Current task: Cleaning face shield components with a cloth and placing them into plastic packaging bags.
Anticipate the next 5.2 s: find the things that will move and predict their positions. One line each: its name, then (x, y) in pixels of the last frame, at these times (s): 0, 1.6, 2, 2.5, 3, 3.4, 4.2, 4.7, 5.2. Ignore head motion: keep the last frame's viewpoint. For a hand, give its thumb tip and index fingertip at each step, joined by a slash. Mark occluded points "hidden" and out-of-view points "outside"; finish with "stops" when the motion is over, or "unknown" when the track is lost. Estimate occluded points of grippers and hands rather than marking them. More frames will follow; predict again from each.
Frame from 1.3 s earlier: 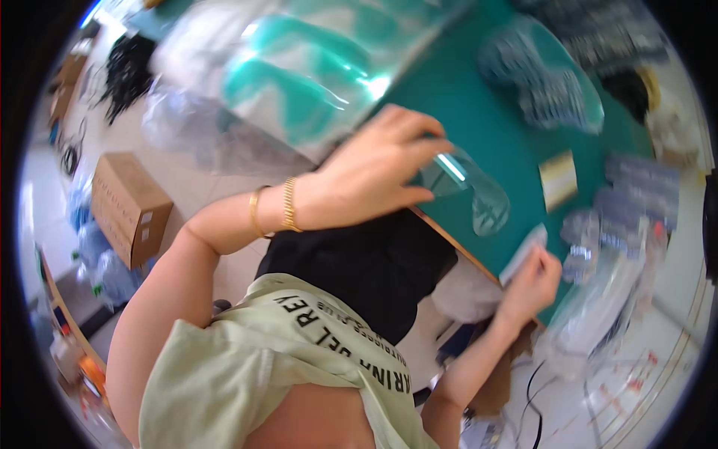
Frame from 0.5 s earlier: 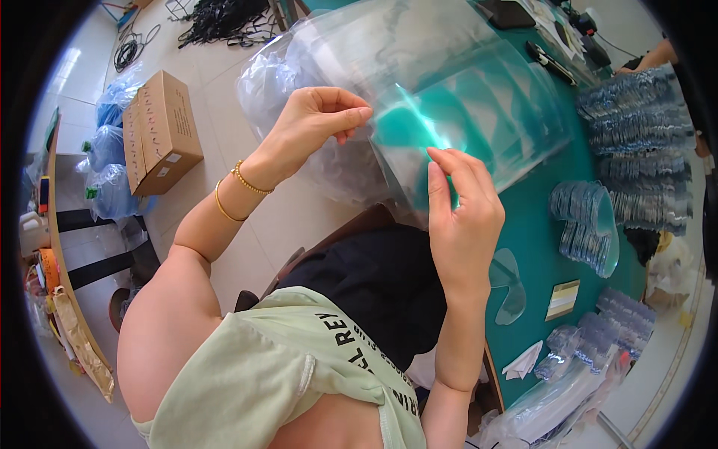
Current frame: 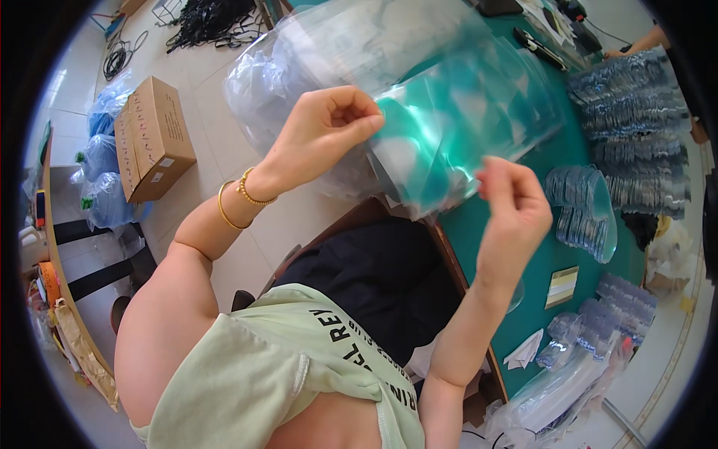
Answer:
yellow and white squeegee card: (562, 287) (562, 287) (562, 287) (562, 287) (562, 287) (562, 287) (560, 289) (525, 316) (520, 311)
green goggle-shaped protective film: (424, 152) (501, 282) (497, 274) (497, 272) (497, 271) (504, 271) (506, 272) (504, 271) (520, 285)
left hand: (383, 124)/(379, 126) (488, 265)/(500, 249) (483, 248)/(503, 224) (483, 245)/(503, 220) (485, 245)/(504, 221) (484, 245)/(503, 223) (491, 245)/(508, 226) (489, 244)/(505, 222) (513, 274)/(542, 254)
right hand: (493, 163)/(486, 160) (518, 323)/(510, 326) (515, 311)/(505, 315) (514, 308)/(504, 314) (513, 307)/(503, 315) (532, 306)/(521, 316) (558, 278)/(575, 287) (525, 311)/(542, 310) (525, 307)/(534, 304)

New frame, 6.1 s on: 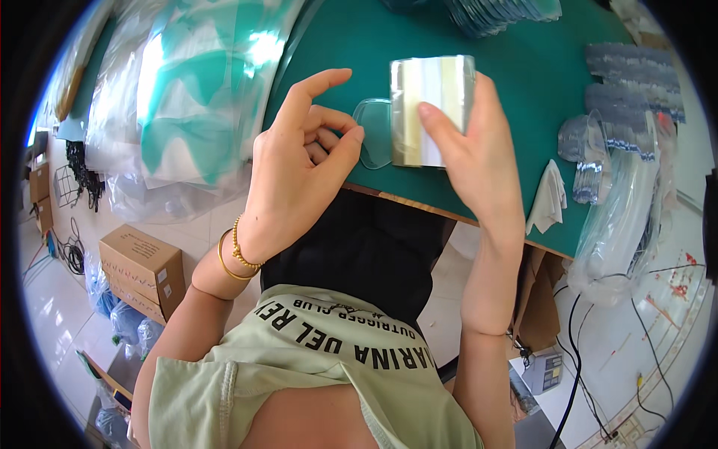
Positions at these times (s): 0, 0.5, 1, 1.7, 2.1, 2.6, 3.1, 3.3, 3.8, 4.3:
white cleaning cloth: (547, 199) (547, 199) (547, 199) (547, 199) (547, 199) (382, 146) (354, 148) (466, 177) (509, 197) hidden
yellow and white squeegee card: (432, 111) (414, 111) (547, 101) (535, 96) stops
clear goggle lens: (378, 129) (378, 129) (428, 137) outside outside stops
clear goggle lens: hidden hidden hidden (593, 146) (406, 131) (409, 138) stops
green goggle-shaped protective film: (378, 129) (378, 129) (428, 137) outside outside stops
left hand: (350, 137)/(341, 79) (347, 143)/(341, 84) (360, 165)/(368, 126) outside (417, 42)/outside (351, 173)/(349, 103) (348, 176)/(356, 108) (350, 175)/(357, 107) (358, 207)/(370, 135) (153, 39)/(164, 28)
right hand: (426, 106)/(452, 82) (407, 106)/(439, 77) (564, 121)/(551, 110) (605, 168)/(616, 154) (476, 149)/(487, 124) (400, 152)/(398, 136) (371, 138)/(370, 131) (466, 165)/(472, 163) (522, 182)/(526, 181) (458, 22)/outside

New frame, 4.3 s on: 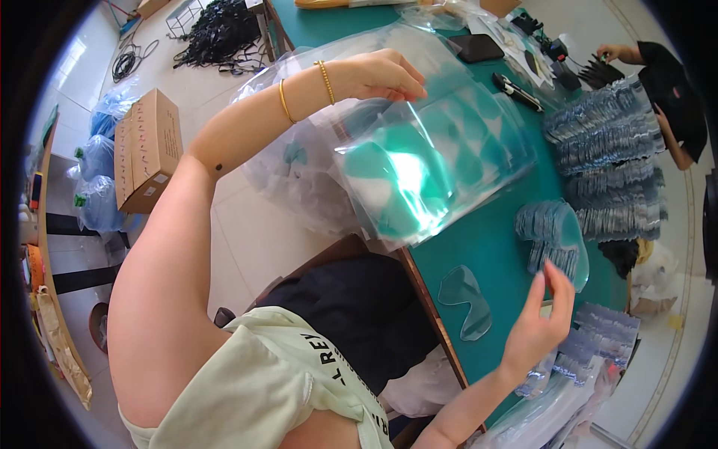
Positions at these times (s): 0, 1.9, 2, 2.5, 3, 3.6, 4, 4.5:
yellow and white squeegee card: (536, 320) (536, 320) (536, 320) (536, 320) (536, 320) (534, 317) (530, 326) (505, 348)
green goggle-shaped protective film: hidden (473, 306) (469, 304) (472, 302) (458, 304) (473, 303) stops
left hand: (422, 95)/(422, 90) (461, 284)/(467, 276) (453, 280)/(460, 270) (447, 275)/(465, 259) unknown
right hand: (544, 277)/(549, 264) (494, 341)/(484, 344) (491, 335)/(481, 339) unknown

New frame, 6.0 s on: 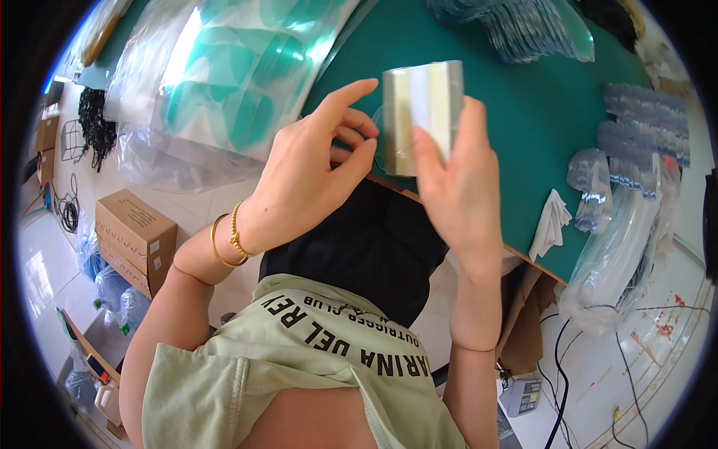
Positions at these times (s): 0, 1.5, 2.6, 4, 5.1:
white cleaning cloth: (550, 224) (551, 216) (481, 176) (543, 199) (543, 199)
yellow and white squeegee card: (423, 118) (571, 114) stops
green goggle-shaped protective film: hidden hidden hidden (202, 87) (283, 72)
left hand: (363, 145)/(373, 85) (393, 120)/(420, 68) (376, 166)/(388, 101) (184, 96)/(187, 81) (231, 106)/(258, 95)
right hand: (416, 131)/(447, 112) (558, 199)/(567, 187) (479, 171)/(489, 171) (218, 109)/(202, 49) (300, 154)/(269, 157)

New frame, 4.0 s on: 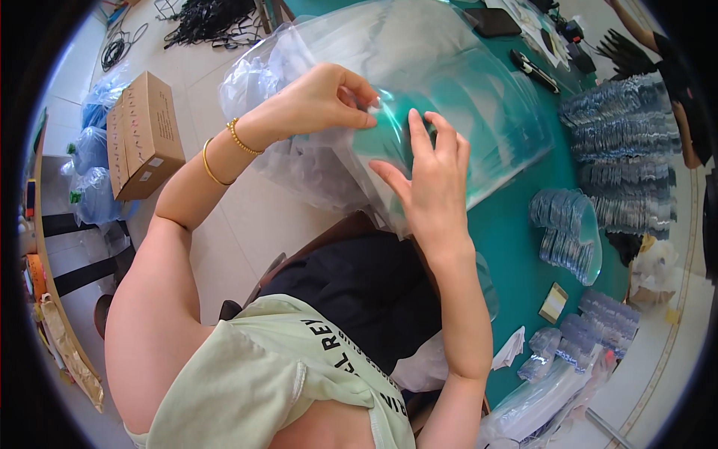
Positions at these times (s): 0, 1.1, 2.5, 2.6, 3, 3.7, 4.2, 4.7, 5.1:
yellow and white squeegee card: (553, 303) (553, 303) (553, 303) (553, 303) (553, 303) (553, 303) (545, 298) (517, 321) (513, 336)
green goggle-shaped protective film: (388, 135) (495, 232) (477, 288) (477, 288) (477, 288) stops
left hand: (371, 125)/(373, 111) (480, 237)/(480, 233) (459, 261)/(482, 239) (460, 261)/(482, 239) (459, 262)/(482, 237) (457, 261)/(481, 241) (461, 259)/(485, 242) stops
right hand: (383, 162)/(418, 115) (450, 264)/(456, 264) (497, 317)/(486, 323) (496, 316)/(486, 323) (497, 316)/(485, 322) (538, 313)/(539, 312) (544, 300)/(548, 309) (515, 316)/(532, 316) (509, 336)/(523, 337)

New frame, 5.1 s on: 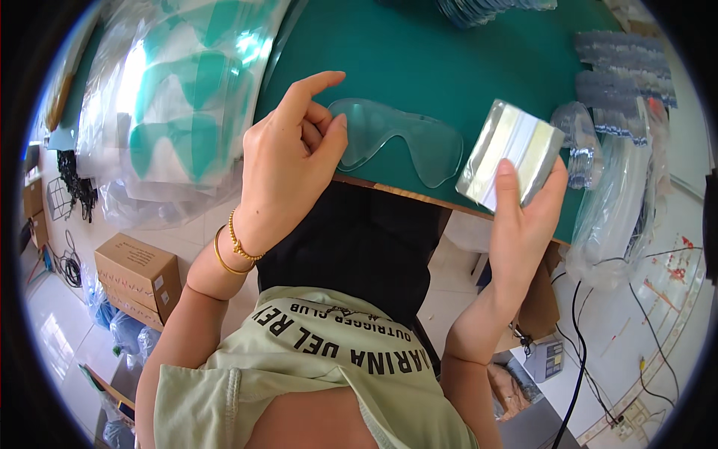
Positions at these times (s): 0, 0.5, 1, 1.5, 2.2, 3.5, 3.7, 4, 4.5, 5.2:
white cleaning cloth: (529, 166) (529, 166) (529, 166) (529, 166) (529, 166) (529, 166) (529, 166) (518, 165) (496, 164) (363, 133)
yellow and white squeegee card: (509, 156) (487, 132) (472, 133) (401, 103) (416, 101) (510, 88) stops
clear goggle lens: (401, 130) (401, 130) (401, 130) (401, 130) (401, 130) outside outside stops
clear goggle lens: hidden hidden hidden hidden hidden (592, 132) (583, 125) (428, 126) (412, 128) (412, 128)
green goggle-shaped protective film: (401, 130) (399, 132) (392, 129) (350, 132) (350, 132) outside outside stops
left hand: (333, 123)/(335, 80) (333, 122)/(340, 78) (350, 127)/(351, 67) (327, 137)/(314, 75) (313, 148)/(320, 88) outside outside (377, 133)/(386, 74) (362, 165)/(362, 97) (350, 163)/(359, 97)
right hand: (502, 160)/(529, 145) (486, 136)/(509, 110) (467, 130)/(491, 109) (409, 104)/(430, 75) (407, 102)/(430, 75) (605, 147)/(615, 134) (582, 144)/(594, 125) (492, 129)/(500, 106) (506, 158)/(510, 143) (376, 131)/(389, 128)

